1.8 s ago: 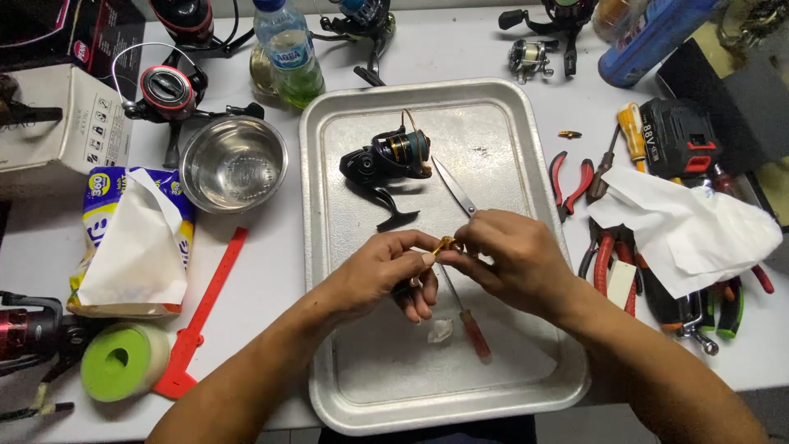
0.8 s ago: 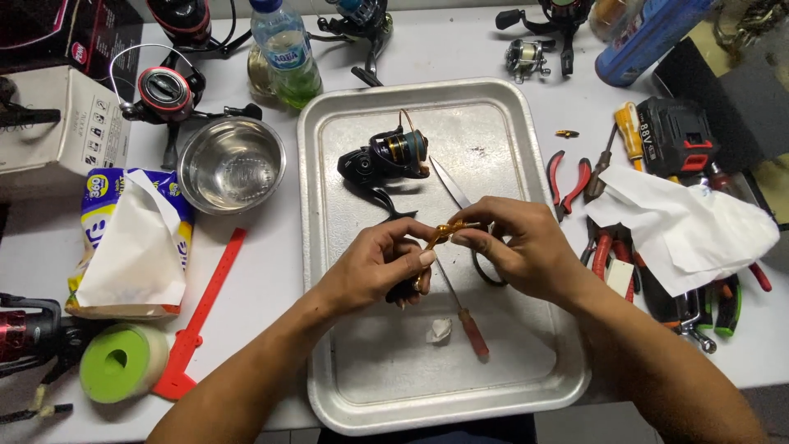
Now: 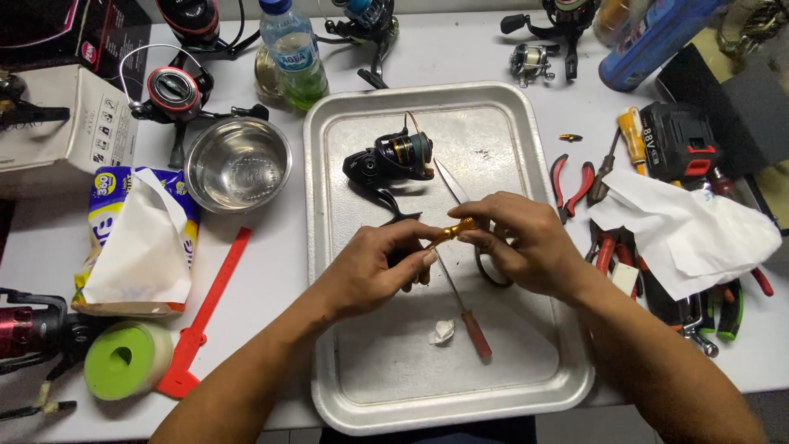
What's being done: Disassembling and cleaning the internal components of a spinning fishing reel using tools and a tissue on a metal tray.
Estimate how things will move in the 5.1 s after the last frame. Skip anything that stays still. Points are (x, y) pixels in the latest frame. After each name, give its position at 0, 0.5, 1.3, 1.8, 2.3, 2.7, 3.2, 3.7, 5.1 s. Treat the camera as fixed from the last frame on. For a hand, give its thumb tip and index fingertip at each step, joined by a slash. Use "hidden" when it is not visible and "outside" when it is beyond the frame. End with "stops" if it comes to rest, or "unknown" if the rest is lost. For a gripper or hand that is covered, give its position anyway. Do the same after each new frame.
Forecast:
gold reel handle with black knob: (436, 241) (440, 248) (442, 256) (431, 241) (437, 247) (437, 246) (444, 249) (518, 160) (568, 118)
left hand: (432, 257)/(446, 239) (435, 264)/(452, 252) (436, 265)/(456, 253) (437, 256)/(444, 239) (433, 255)/(449, 240) (436, 253)/(452, 235) (443, 260)/(444, 250) (423, 243)/(426, 200) (427, 313)/(417, 295)
right hand: (462, 230)/(454, 214) (465, 247)/(459, 230) (467, 248)/(458, 241) (445, 247)/(449, 230) (467, 233)/(463, 230) (458, 264)/(459, 245) (451, 263)/(444, 236) (533, 169)/(537, 155) (469, 320)/(482, 315)

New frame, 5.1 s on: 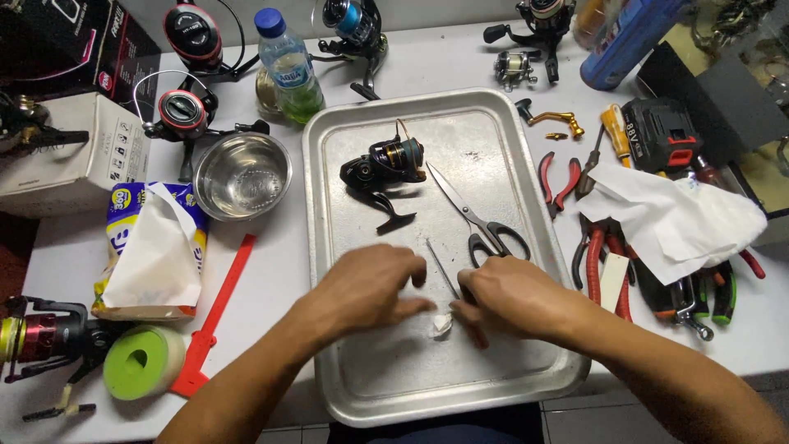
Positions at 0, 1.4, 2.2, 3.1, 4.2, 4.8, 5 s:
black and gold spinning reel: (383, 168) (383, 168) (383, 168) (383, 168) (383, 174) (372, 233) (374, 236)
red-handled screwdriver: (456, 296) (469, 255) (495, 221) (502, 207) (485, 233) (452, 209) (448, 210)
small crumpled tissue wad: (440, 324) (413, 250) (387, 226) (324, 171) (334, 150) stops
left hand: (424, 305)/(415, 290) (415, 260)/(411, 247) (391, 232)/(388, 223) (318, 175)/(318, 170) (388, 196)/(385, 148) (373, 242)/(394, 204) (374, 252)/(395, 208)
right hand: (465, 312)/(479, 307) (476, 259)/(471, 272) (499, 225)/(491, 229) (501, 213)/(498, 218) (488, 239)/(474, 233) (470, 233)/(449, 209) (474, 234)/(454, 211)

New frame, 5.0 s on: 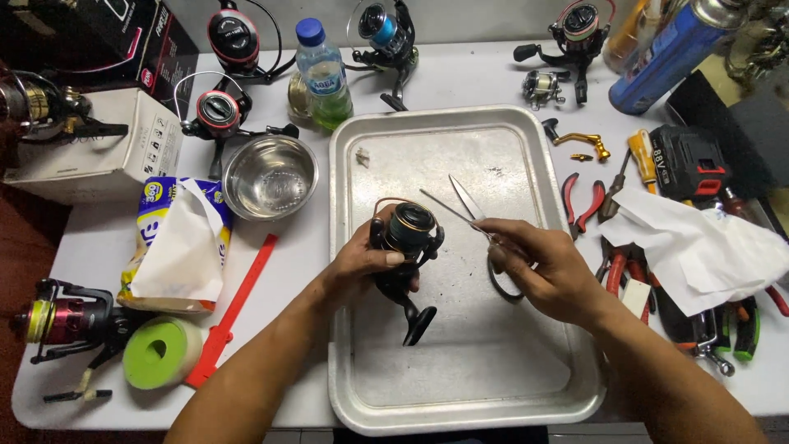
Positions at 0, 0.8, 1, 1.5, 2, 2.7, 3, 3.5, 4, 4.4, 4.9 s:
black and gold spinning reel: (401, 247) (398, 234) (400, 235) (415, 242) (429, 279) (424, 269) (422, 268) (422, 269) (423, 267) (419, 253) (400, 265)
red-handled screwdriver: (478, 227) (495, 211) (495, 211) (504, 230) (507, 225) (485, 246) (486, 242) (496, 243) (512, 242) (510, 205) (520, 194)
left hand: (401, 263)/(423, 220) (390, 207)/(408, 201) (408, 220)/(418, 198) (445, 276)/(426, 199) (424, 257)/(460, 246) (420, 235)/(460, 238) (406, 227)/(460, 239) (388, 223)/(457, 237) (393, 228)/(452, 237) (423, 265)/(426, 210) (381, 279)/(435, 231)
right hand: (500, 251)/(481, 227) (503, 225)/(488, 210) (505, 226)/(492, 213) (500, 249)/(487, 245) (516, 242)/(503, 228) (499, 248)/(488, 245) (500, 246)/(487, 242) (511, 251)/(499, 244) (522, 259)/(505, 234) (517, 216)/(513, 207) (523, 210)/(517, 201)

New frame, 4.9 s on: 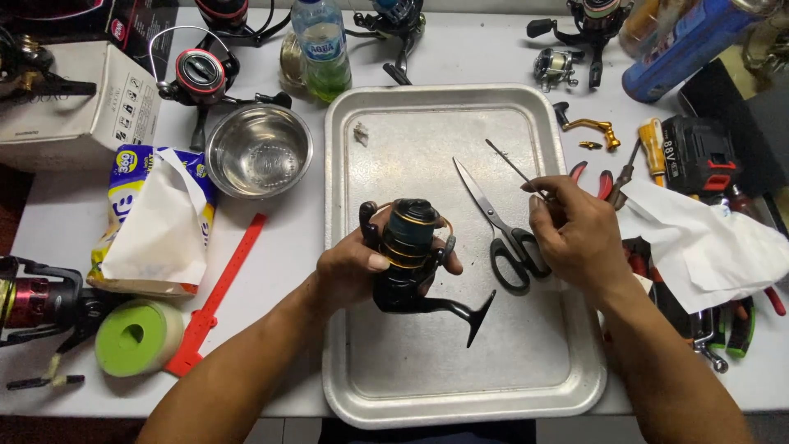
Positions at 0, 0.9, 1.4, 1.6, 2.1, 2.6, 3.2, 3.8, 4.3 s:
black and gold spinning reel: (406, 257) (410, 234) (415, 230) (413, 228) (409, 224) (410, 230) (403, 220) (407, 223) (416, 224)
red-handled screwdriver: (531, 183) (502, 218) (481, 250) (483, 253) (481, 257) (488, 267) (485, 255) (487, 246) (499, 224)
left hand: (385, 271)/(443, 220) (383, 242)/(424, 199) (410, 261)/(426, 199) (420, 263)/(421, 196) (432, 270)/(419, 194) (446, 284)/(413, 194) (431, 260)/(416, 201) (420, 254)/(413, 194) (449, 251)/(415, 195)
right hand: (534, 199)/(528, 190) (513, 232)/(495, 216) (507, 261)/(483, 254) (506, 260)/(482, 255) (505, 263)/(482, 258) (504, 266)/(479, 259) (507, 259)/(484, 257) (509, 254)/(485, 249) (518, 235)/(498, 230)

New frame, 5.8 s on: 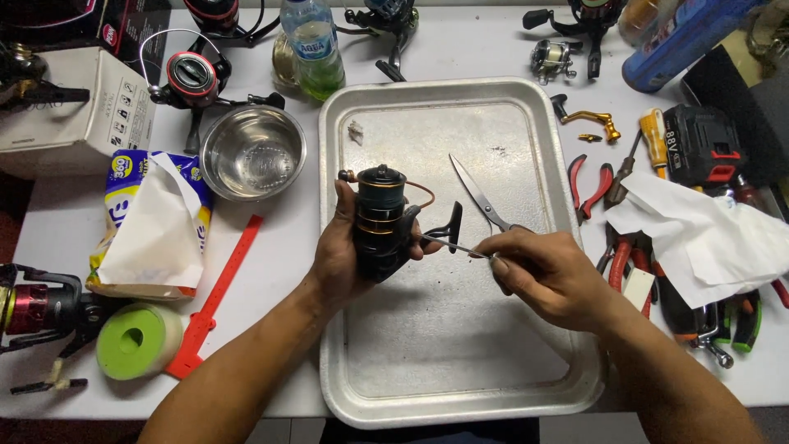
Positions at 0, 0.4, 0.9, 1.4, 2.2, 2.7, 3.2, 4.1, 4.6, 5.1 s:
black and gold spinning reel: (381, 223) (364, 205) (415, 236) (429, 263) stops
red-handled screwdriver: (476, 253) (484, 240) (458, 297) (471, 305) stops
left hand: (339, 185)/(413, 207) (319, 175)/(382, 177) (421, 264)/(428, 204) (439, 289)/(447, 240) (434, 294)/(448, 244) (439, 296)/(458, 250) (433, 291)/(449, 244) stops
right hand: (499, 261)/(475, 254) (500, 245)/(486, 238) (464, 300)/(477, 289) (483, 272)/(474, 259) (484, 267)/(474, 279) (481, 274)/(475, 253) (487, 265)/(480, 269) (481, 267)/(473, 265) (481, 274)/(477, 258) (482, 273)/(480, 258)

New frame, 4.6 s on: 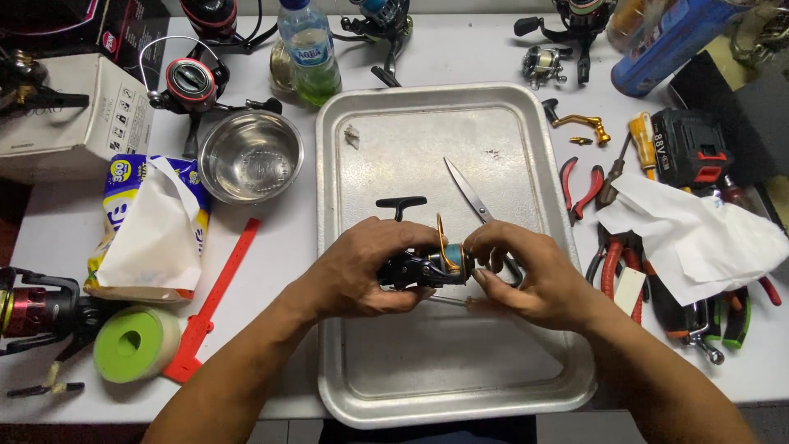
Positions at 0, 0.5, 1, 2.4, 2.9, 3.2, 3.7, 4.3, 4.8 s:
right hand: (477, 272)/(472, 257) (477, 271)/(475, 257) (482, 261)/(476, 251) (481, 276)/(476, 267) (478, 268)/(472, 255) (481, 260)/(475, 274) (477, 267)/(472, 258) (475, 276)/(474, 279) (478, 271)/(477, 254)

